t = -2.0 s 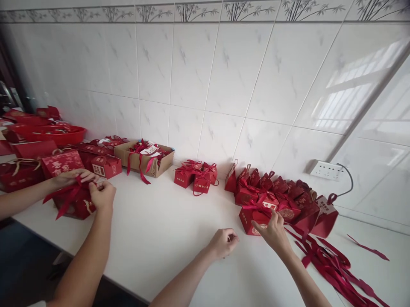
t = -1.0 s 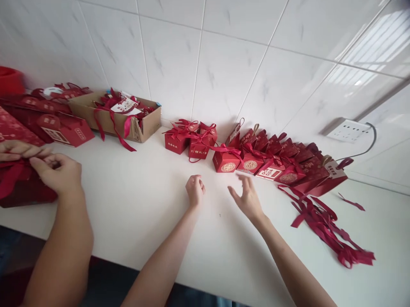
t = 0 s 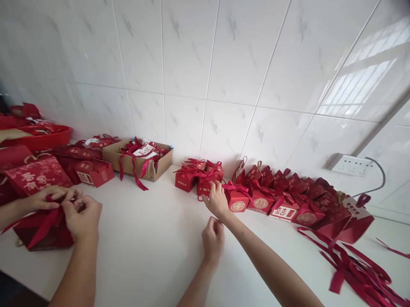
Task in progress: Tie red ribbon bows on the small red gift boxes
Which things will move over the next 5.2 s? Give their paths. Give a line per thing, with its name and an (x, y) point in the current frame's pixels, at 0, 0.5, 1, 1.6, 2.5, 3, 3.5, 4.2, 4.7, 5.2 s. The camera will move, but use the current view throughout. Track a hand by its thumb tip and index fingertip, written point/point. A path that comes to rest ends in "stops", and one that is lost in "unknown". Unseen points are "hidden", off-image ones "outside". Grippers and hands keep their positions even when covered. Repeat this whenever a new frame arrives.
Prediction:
small red gift box with red cord handles: (206, 187) (214, 192) outside outside outside hidden outside outside outside outside
red satin ribbon: (209, 176) (218, 183) outside outside outside outside outside outside outside outside
left hand: (221, 224)/(220, 229) (205, 221)/(207, 226) (219, 227)/(221, 226) (244, 245)/(248, 244) (195, 259)/(190, 263) (305, 267)/(305, 253) outside outside outside outside
right hand: (204, 194)/(209, 184) (218, 199)/(232, 179) outside outside outside (399, 270)/(333, 260) outside outside outside outside

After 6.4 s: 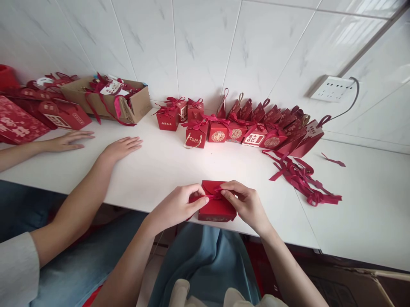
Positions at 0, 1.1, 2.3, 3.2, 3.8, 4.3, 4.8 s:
small red gift box with red cord handles: (217, 202) (216, 206) (221, 210) (220, 206) (221, 205) (219, 205) (218, 207)
left hand: (207, 196)/(204, 204) (215, 184)/(216, 186) (222, 192)/(224, 200) (215, 188)/(217, 196) (208, 198)/(210, 204) (212, 196)/(210, 204) (206, 194)/(203, 205)
right hand: (223, 190)/(215, 191) (221, 191)/(224, 189) (228, 191)/(226, 194) (231, 196)/(227, 200) (238, 197)/(233, 200) (226, 199)/(233, 210) (230, 198)/(238, 210)

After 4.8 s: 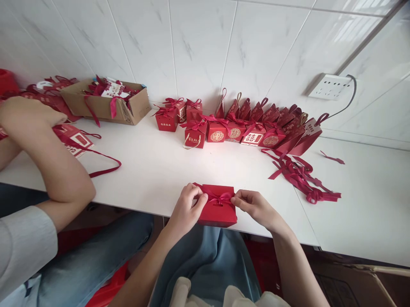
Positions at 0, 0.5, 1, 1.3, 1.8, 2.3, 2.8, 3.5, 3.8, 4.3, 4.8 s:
red satin ribbon: (220, 199) (219, 199) (221, 200) (222, 196) (226, 195) (225, 193) (223, 189) (216, 196) (217, 197) (218, 197) (225, 195)
left hand: (206, 193)/(203, 205) (208, 201)/(203, 209) (209, 203)/(208, 199) (209, 204)/(216, 198) (211, 205)/(223, 200) (211, 205)/(226, 195) (211, 205)/(225, 192) (206, 194)/(203, 203) (206, 195)/(202, 205) (206, 199)/(205, 200) (206, 202)/(225, 198)
right hand: (229, 197)/(237, 208) (229, 200)/(238, 209) (203, 183)/(204, 185) (212, 175)/(214, 178) (241, 187)/(242, 196) (225, 173)/(227, 178) (227, 198)/(237, 212) (230, 195)/(234, 207) (233, 194)/(236, 205) (236, 187)/(236, 199) (224, 172)/(227, 182)

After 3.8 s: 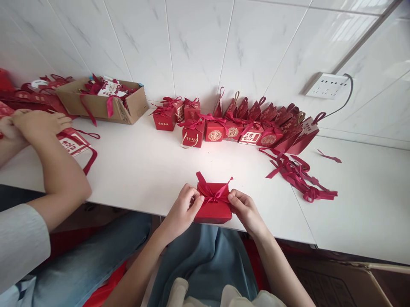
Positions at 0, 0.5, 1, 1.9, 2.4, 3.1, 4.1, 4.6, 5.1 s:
small red gift box with red cord handles: (213, 204) (214, 204) (217, 207) (219, 207) (220, 207) (221, 207) (222, 206) (220, 205) (216, 205)
red satin ribbon: (213, 196) (214, 195) (222, 194) (222, 194) (222, 192) (220, 191) (222, 191) (218, 189) (216, 193)
left hand: (202, 195)/(198, 204) (202, 198)/(201, 199) (202, 201)/(221, 197) (204, 202)/(219, 198) (204, 203)/(220, 200) (205, 204)/(221, 201) (206, 205)/(222, 199) (207, 205)/(222, 200) (201, 198)/(208, 197)
right hand: (229, 193)/(232, 204) (232, 186)/(233, 198) (220, 171)/(224, 181) (198, 177)/(207, 183) (224, 170)/(227, 185) (220, 161)/(219, 170) (219, 173)/(224, 181) (221, 172)/(223, 178) (225, 195)/(241, 210)

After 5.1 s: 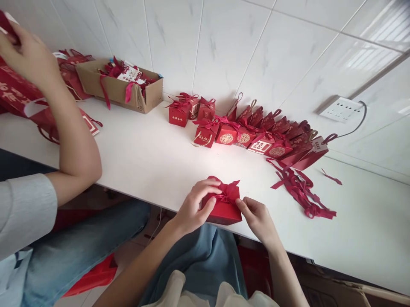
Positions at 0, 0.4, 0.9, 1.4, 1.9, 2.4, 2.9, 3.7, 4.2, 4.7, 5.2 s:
small red gift box with red cord handles: (224, 206) (224, 204) (222, 204) (222, 195) (223, 195) (218, 193) (221, 189) (227, 193) (215, 189) (207, 176) (202, 176)
red satin ribbon: (225, 194) (225, 196) (222, 196) (224, 192) (221, 190) (219, 190) (221, 190) (229, 198) (220, 194) (210, 178) (207, 178)
left hand: (214, 197)/(220, 197) (215, 196)/(204, 206) (212, 196)/(201, 206) (183, 180)/(192, 186) (211, 188)/(212, 183) (204, 201)/(209, 199) (193, 211)/(190, 218) (224, 211)/(229, 216) (211, 204)/(212, 211) (201, 182)/(200, 185) (198, 180)/(200, 183)
right hand: (237, 197)/(249, 214) (239, 197)/(246, 213) (240, 196)/(244, 210) (250, 195)/(250, 199) (227, 208)/(243, 182) (221, 209)/(237, 176) (229, 207)/(243, 172) (234, 213)/(257, 172) (220, 207)/(240, 169) (212, 189)/(220, 160) (208, 186)/(216, 158)

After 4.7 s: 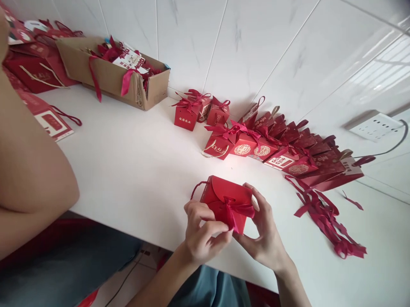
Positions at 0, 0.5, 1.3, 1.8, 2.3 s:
small red gift box with red cord handles: (226, 205) (218, 201) stops
left hand: (225, 221)/(226, 229) (219, 215)/(223, 222) (218, 216)/(220, 224) (218, 216)/(220, 224) (214, 211)/(212, 219)
right hand: (235, 227)/(252, 190) (228, 219)/(243, 183) stops

